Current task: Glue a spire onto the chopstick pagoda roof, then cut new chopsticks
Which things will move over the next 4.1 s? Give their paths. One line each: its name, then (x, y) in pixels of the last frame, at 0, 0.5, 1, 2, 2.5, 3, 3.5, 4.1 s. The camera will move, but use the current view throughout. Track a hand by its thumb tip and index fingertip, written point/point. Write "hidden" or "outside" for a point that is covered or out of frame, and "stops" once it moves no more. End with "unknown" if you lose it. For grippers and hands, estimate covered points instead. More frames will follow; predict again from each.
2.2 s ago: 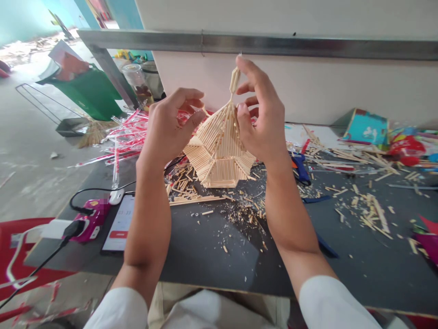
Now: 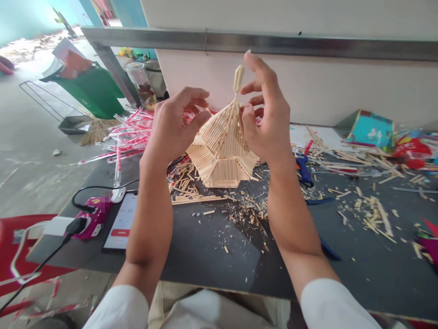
right hand: (243, 105)/(244, 55) (246, 106)/(240, 62) (249, 108)/(244, 55) (246, 105)/(242, 60) (247, 102)/(249, 55) (253, 102)/(244, 58) stops

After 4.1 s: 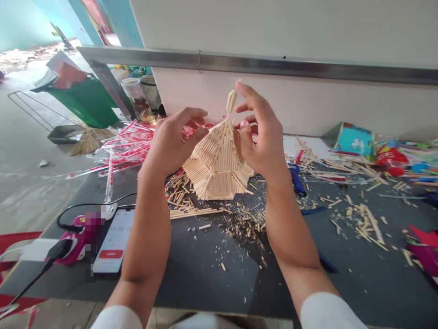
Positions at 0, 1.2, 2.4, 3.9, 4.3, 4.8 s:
left hand: (204, 132)/(210, 117) (201, 130)/(206, 114) (211, 132)/(216, 122) stops
right hand: (246, 123)/(237, 83) (245, 124)/(232, 86) (235, 122)/(233, 86) (233, 122)/(231, 88) (241, 121)/(232, 88) (245, 121)/(232, 87)

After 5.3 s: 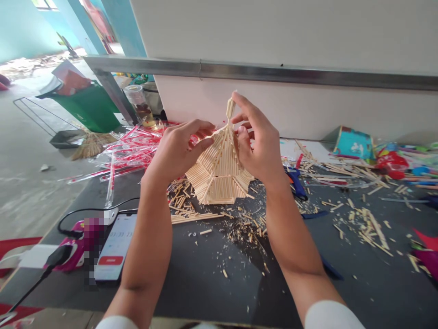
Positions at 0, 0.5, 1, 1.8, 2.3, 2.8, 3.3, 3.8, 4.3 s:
left hand: (211, 140)/(217, 128) (211, 142)/(216, 128) (208, 141)/(214, 128) (201, 135)/(204, 126) (188, 127)/(183, 121) (176, 145)/(171, 144) (195, 221)/(193, 223) (199, 223)/(211, 221) (206, 221)/(209, 220)
right hand: (245, 128)/(233, 95) (245, 128)/(233, 95) (245, 128)/(236, 90) (251, 125)/(243, 91) (274, 118)/(276, 116) (293, 174)/(298, 176) (292, 201)/(297, 204) (285, 203)/(290, 205) (285, 203)/(290, 205)

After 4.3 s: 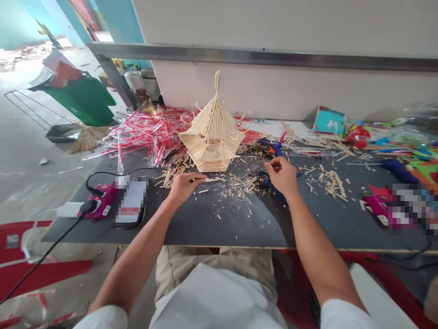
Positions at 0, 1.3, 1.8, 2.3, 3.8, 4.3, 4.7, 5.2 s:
left hand: (203, 179)/(206, 179) (200, 190)/(200, 193) (197, 223)/(203, 219) (204, 240)/(189, 203) unknown
right hand: (266, 164)/(270, 166) (250, 179)/(249, 180) unknown

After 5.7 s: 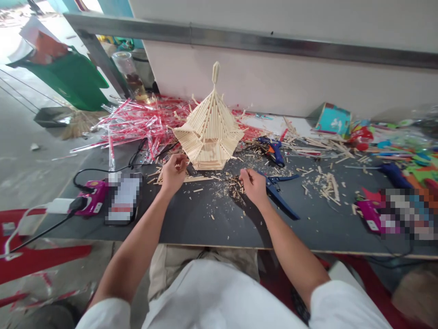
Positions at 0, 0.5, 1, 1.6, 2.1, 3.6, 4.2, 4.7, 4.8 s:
left hand: (187, 162)/(186, 158) (185, 162)/(186, 160) (189, 163)/(189, 161) (184, 161)/(184, 158) (181, 155)/(182, 153) (185, 142)/(182, 150) (190, 142)/(188, 139) (179, 138)/(178, 139) (175, 141)/(173, 142)
right hand: (242, 171)/(241, 180) (243, 171)/(240, 170) (257, 166)/(257, 161) (255, 165)/(255, 165) (251, 165)/(250, 166) (237, 144)/(237, 148) (227, 148)/(231, 151) (223, 161)/(228, 164) (222, 161)/(228, 164)

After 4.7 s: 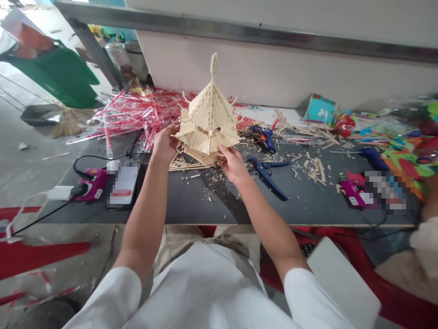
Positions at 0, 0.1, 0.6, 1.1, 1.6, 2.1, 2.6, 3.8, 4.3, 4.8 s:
wooden chopstick pagoda: (208, 124) (207, 125) (209, 126) (209, 126) (205, 122) (206, 120) (205, 104) (200, 95) (200, 100) (186, 95)
small wooden spire: (214, 63) (213, 65) (213, 65) (213, 64) (206, 58) (208, 50) (201, 15) (197, 5) (198, 20) (172, 17)
left hand: (175, 126)/(174, 127) (171, 129)/(169, 130) (190, 144)/(187, 148) (196, 138)/(194, 144) (188, 130)/(187, 137) (183, 127)/(182, 133) (182, 116)/(182, 118) (173, 106)/(173, 112) (175, 110)/(171, 117) (162, 107)/(162, 113)
right hand: (217, 145)/(222, 149) (217, 145)/(222, 149) (218, 146)/(222, 150) (247, 137)/(250, 141) (232, 129)/(232, 132) (228, 129)/(228, 132) (234, 112)/(234, 118) (232, 116)/(228, 117) (232, 140)/(233, 143) (245, 151)/(246, 152)

